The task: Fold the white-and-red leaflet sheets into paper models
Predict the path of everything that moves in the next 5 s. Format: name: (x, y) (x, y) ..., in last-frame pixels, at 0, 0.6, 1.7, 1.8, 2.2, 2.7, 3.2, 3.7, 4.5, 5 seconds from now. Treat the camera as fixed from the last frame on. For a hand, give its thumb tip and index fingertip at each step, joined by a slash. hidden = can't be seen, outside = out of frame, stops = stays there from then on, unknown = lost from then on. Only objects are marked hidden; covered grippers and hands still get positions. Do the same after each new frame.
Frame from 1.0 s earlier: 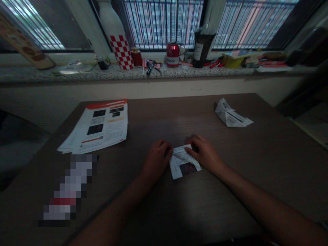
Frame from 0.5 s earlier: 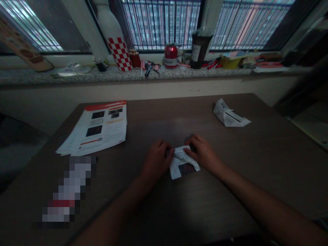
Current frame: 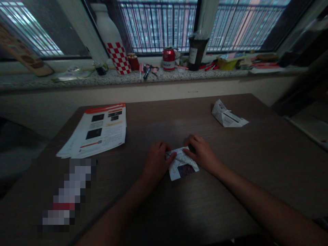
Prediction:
left hand: (174, 152)/(170, 152) (173, 152)/(171, 150) (177, 176)/(183, 160) (177, 176)/(182, 160) (177, 176)/(182, 161) (178, 178)/(182, 162) (178, 179)/(182, 161) (178, 178)/(182, 161) (179, 180)/(182, 160) (176, 177)/(180, 160)
right hand: (185, 150)/(185, 147) (184, 149)/(185, 147) (183, 149)/(184, 147) (183, 149)/(185, 147) (184, 149)/(185, 147) (183, 149)/(185, 147) (184, 149)/(185, 147) (184, 149)/(185, 146) (186, 152)/(181, 143) (184, 168)/(177, 150)

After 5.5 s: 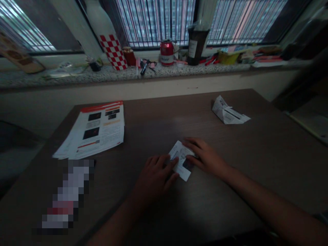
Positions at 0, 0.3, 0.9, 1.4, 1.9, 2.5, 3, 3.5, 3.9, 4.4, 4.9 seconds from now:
left hand: (176, 174)/(179, 159) (174, 171)/(177, 161) (173, 150)/(172, 146) (172, 152)/(171, 148) (171, 152)/(170, 149) (170, 151)/(169, 149) (169, 151)/(171, 149) (168, 151)/(171, 149) (170, 152)/(173, 151) (180, 176)/(181, 156) (179, 178)/(183, 158)
right hand: (188, 158)/(181, 144) (187, 154)/(182, 145) (188, 153)/(184, 145) (189, 147)/(186, 144) (189, 147)/(187, 149) (190, 147)/(186, 148) (187, 147)/(187, 147) (185, 162)/(177, 149) (185, 162)/(177, 148) (185, 163)/(177, 149) (188, 169)/(180, 150)

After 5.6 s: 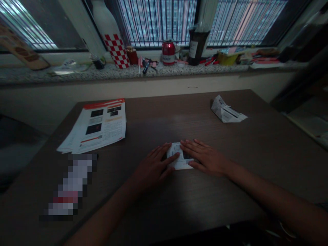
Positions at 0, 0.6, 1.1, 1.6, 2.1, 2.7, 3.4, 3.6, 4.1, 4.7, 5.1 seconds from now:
left hand: (173, 169)/(179, 154) (174, 167)/(180, 154) (174, 165)/(178, 149) (174, 171)/(179, 155) (169, 182)/(177, 164) (166, 186)/(176, 168) (167, 184)/(176, 167) (167, 183)/(175, 167) (169, 176)/(175, 164) (172, 170)/(174, 158) (171, 165)/(173, 161)
right hand: (189, 165)/(181, 147) (189, 156)/(183, 139) (180, 146)/(174, 132) (178, 148)/(174, 132) (178, 148)/(174, 133) (177, 149)/(173, 133) (178, 160)/(168, 145) (177, 158)/(169, 141) (183, 158)/(174, 149) (187, 155)/(177, 149) (197, 157)/(182, 151)

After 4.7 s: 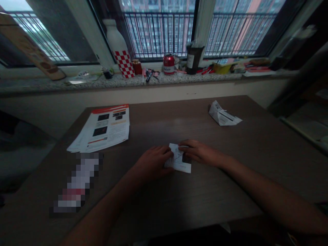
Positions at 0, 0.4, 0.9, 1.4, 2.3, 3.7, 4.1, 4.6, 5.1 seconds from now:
folded leaflet with dark photo: (178, 159) (179, 154) (179, 155) (179, 161) (175, 140) (177, 153) (175, 148) stops
left hand: (172, 169)/(174, 158) (171, 164)/(173, 161) (172, 165)/(173, 159) (171, 161)/(173, 152) (166, 145)/(165, 145) (167, 164)/(172, 156) (166, 160)/(169, 158) (167, 153)/(166, 154) (167, 151)/(171, 149)
right hand: (186, 156)/(177, 150) (196, 158)/(181, 151) (191, 154)/(182, 152) (189, 155)/(181, 154) (187, 151)/(181, 144) (189, 158)/(181, 153) (187, 153)/(184, 151) (183, 145)/(181, 143) (182, 146)/(178, 145)

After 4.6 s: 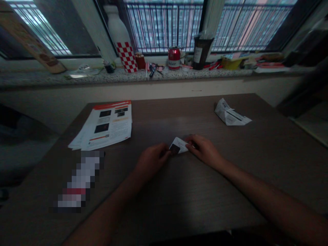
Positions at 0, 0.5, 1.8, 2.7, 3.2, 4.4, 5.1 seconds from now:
folded leaflet with dark photo: (178, 146) (178, 146) (180, 149) (185, 152) (186, 149) stops
left hand: (170, 153)/(169, 154) (170, 151)/(174, 148) (172, 152)/(174, 150) (175, 150)/(177, 146) (174, 148)/(173, 144) (170, 142)/(169, 143) (174, 145)/(172, 146)
right hand: (187, 145)/(185, 143) (186, 146)/(182, 145) (182, 146)/(183, 140) (188, 146)/(188, 146) (191, 143)/(190, 144) stops

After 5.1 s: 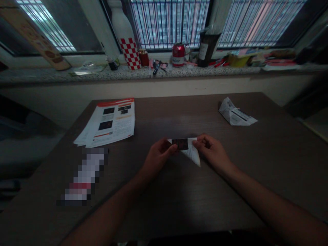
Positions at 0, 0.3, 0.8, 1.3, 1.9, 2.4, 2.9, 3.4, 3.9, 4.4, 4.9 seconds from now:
folded leaflet with dark photo: (187, 148) (181, 149) (180, 154) (178, 157) (179, 159) (180, 157) (181, 153) (180, 153) (181, 159) (182, 152) (182, 152)
left hand: (177, 144)/(175, 145) (174, 142)/(174, 147) (174, 143)/(171, 150) (173, 142)/(172, 146) (173, 141)/(171, 145) (174, 143)/(173, 144) (177, 147)/(175, 149) (178, 148)/(176, 150) (179, 151)/(174, 154) (180, 149)/(177, 153) (179, 148)/(177, 151)
right hand: (193, 141)/(195, 143) (189, 147)/(190, 149) (187, 152)/(188, 153) (185, 156)/(184, 158) (186, 158)/(184, 159) (186, 157)/(184, 158) (186, 154)/(185, 156) (186, 155)/(186, 156) (185, 157)/(183, 161) (187, 153)/(185, 156) (187, 152)/(186, 156)

